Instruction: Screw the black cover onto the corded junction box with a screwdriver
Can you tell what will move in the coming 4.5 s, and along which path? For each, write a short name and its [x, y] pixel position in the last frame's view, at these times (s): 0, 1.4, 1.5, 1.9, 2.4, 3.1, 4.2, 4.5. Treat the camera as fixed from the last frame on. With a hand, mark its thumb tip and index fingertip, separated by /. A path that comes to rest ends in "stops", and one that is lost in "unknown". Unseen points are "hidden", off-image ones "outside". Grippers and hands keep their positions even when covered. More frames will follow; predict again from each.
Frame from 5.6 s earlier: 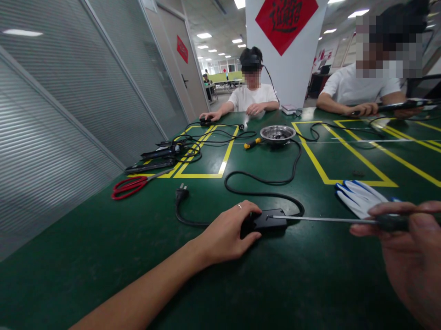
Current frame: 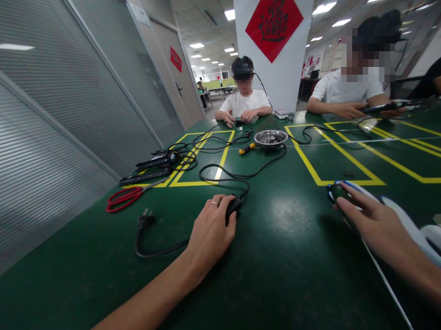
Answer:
black junction box cover: [233, 205] [245, 218] [248, 218] [263, 237] [308, 225] [293, 194] [303, 198] [303, 198]
corded junction box circuit board: [227, 211] [219, 214] [219, 214] [219, 214] [223, 210] [212, 196] [224, 199] [268, 240]
black junction box base shell: hidden hidden hidden [222, 216] [226, 213] [226, 211] [275, 257] [278, 261]
left hand: [235, 213]/[236, 198] [254, 225]/[248, 204] [256, 228]/[249, 207] [271, 254]/[261, 225] [231, 215]/[223, 209] [224, 195]/[217, 194] [230, 201]/[223, 195] [271, 249]/[264, 230]

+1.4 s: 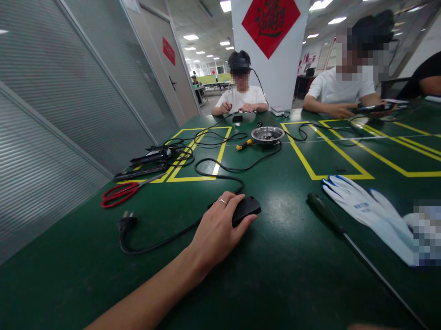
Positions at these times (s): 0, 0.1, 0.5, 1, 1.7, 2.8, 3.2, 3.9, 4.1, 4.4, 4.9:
black junction box cover: [245, 209] [248, 209] [262, 226] [303, 215] [289, 188] [299, 191] stops
corded junction box circuit board: [224, 205] [224, 205] [224, 205] [222, 203] [212, 189] [224, 191] [267, 228] [271, 229] stops
black junction box base shell: hidden hidden [222, 208] [225, 206] [226, 204] [273, 245] [276, 249] [270, 240] stops
left hand: [253, 216]/[247, 196] [255, 218]/[248, 199] [269, 241]/[260, 216] [230, 208]/[222, 202] [223, 188]/[216, 188] [230, 194]/[223, 189] [269, 237]/[263, 221] [265, 249]/[271, 224] [263, 247]/[270, 224] [263, 248]/[272, 228] [261, 252]/[286, 234]

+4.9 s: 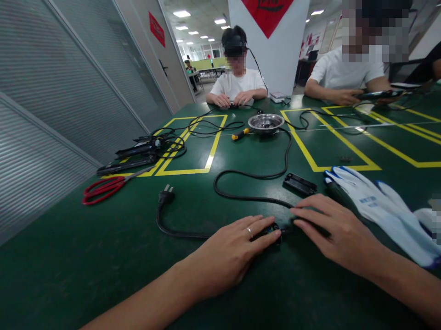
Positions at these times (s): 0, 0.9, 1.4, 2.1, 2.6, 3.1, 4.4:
green-handled screwdriver: [355, 214] [355, 214] [355, 214] [355, 214] [363, 222] [391, 185] [376, 197]
black junction box cover: [300, 185] [309, 189] [264, 236] [259, 236] [262, 240] [260, 236] [260, 230]
corded junction box circuit board: [267, 235] [259, 240] [242, 238] [258, 240] [261, 243] [259, 240] [260, 235]
black junction box base shell: [269, 242] [259, 248] [239, 251] [259, 245] [263, 248] [261, 245] [262, 240]
left hand: [256, 254]/[284, 235] [266, 257]/[270, 222] [266, 259]/[269, 219] [261, 252]/[268, 221] [271, 259]/[279, 220] [270, 255]/[271, 212] [263, 248]/[272, 228]
right hand: [302, 225]/[290, 211] [313, 204]/[320, 181] [293, 260]/[286, 226] [313, 223]/[305, 205] [333, 210]/[348, 205] [423, 159]/[416, 161] [406, 180]/[417, 185]

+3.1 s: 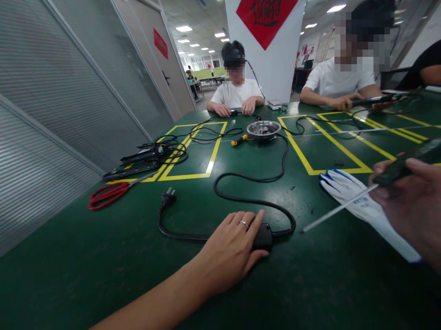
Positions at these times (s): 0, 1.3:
green-handled screwdriver: [376, 185] [359, 196]
left hand: [268, 253]/[268, 213] [261, 247]/[269, 228]
right hand: [401, 161]/[396, 164] [385, 180]/[394, 185]

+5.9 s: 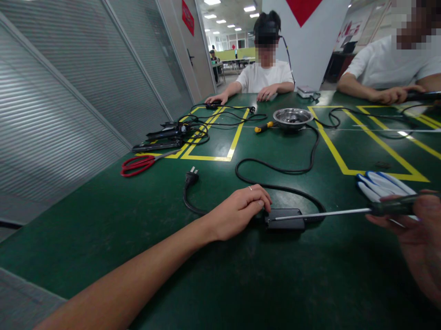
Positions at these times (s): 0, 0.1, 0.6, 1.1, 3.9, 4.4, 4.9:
green-handled screwdriver: [369, 210] [366, 211] [366, 212] [374, 210] [380, 221] [404, 236] [382, 234]
black junction box cover: [285, 217] [286, 217] [285, 218] [286, 218] [285, 217] [273, 211] [239, 185]
corded junction box circuit board: [285, 222] [285, 222] [286, 222] [286, 223] [298, 223] [292, 217] [246, 189]
black junction box base shell: [285, 226] [286, 228] [285, 228] [286, 228] [287, 227] [280, 221] [243, 193]
left hand: [265, 201]/[274, 214] [265, 203]/[274, 216] [271, 226]/[271, 227] [270, 223]/[272, 229] [270, 234]/[277, 220] [277, 224]/[284, 195] [248, 192]/[237, 182]
right hand: [417, 200]/[420, 191] [412, 199]/[412, 194] [414, 198]/[413, 193] [426, 196]/[425, 185] outside [415, 186]/[386, 198] [372, 194]/[353, 193]

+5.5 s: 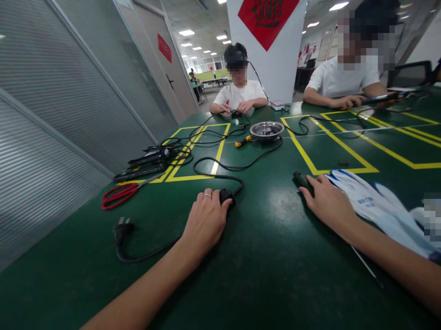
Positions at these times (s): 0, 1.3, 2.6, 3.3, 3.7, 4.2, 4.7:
green-handled screwdriver: [327, 218] [314, 204] stops
black junction box cover: [225, 196] [263, 205] [266, 201] [261, 205] [262, 207] [270, 217] [269, 218]
corded junction box circuit board: [223, 200] [218, 208] [213, 206] stops
black junction box base shell: [227, 203] hidden [213, 212] stops
left hand: [230, 199]/[223, 196] [243, 217]/[243, 199] [266, 224]/[264, 204] [253, 214]/[259, 211] [249, 204]/[255, 207] [263, 219]/[269, 230] [263, 222]/[270, 226]
right hand: [303, 187]/[305, 179] [283, 215]/[276, 206] [279, 195]/[273, 192] [291, 198]/[285, 195] [290, 203]/[283, 199] [273, 227]/[263, 226] [277, 226]/[260, 219]

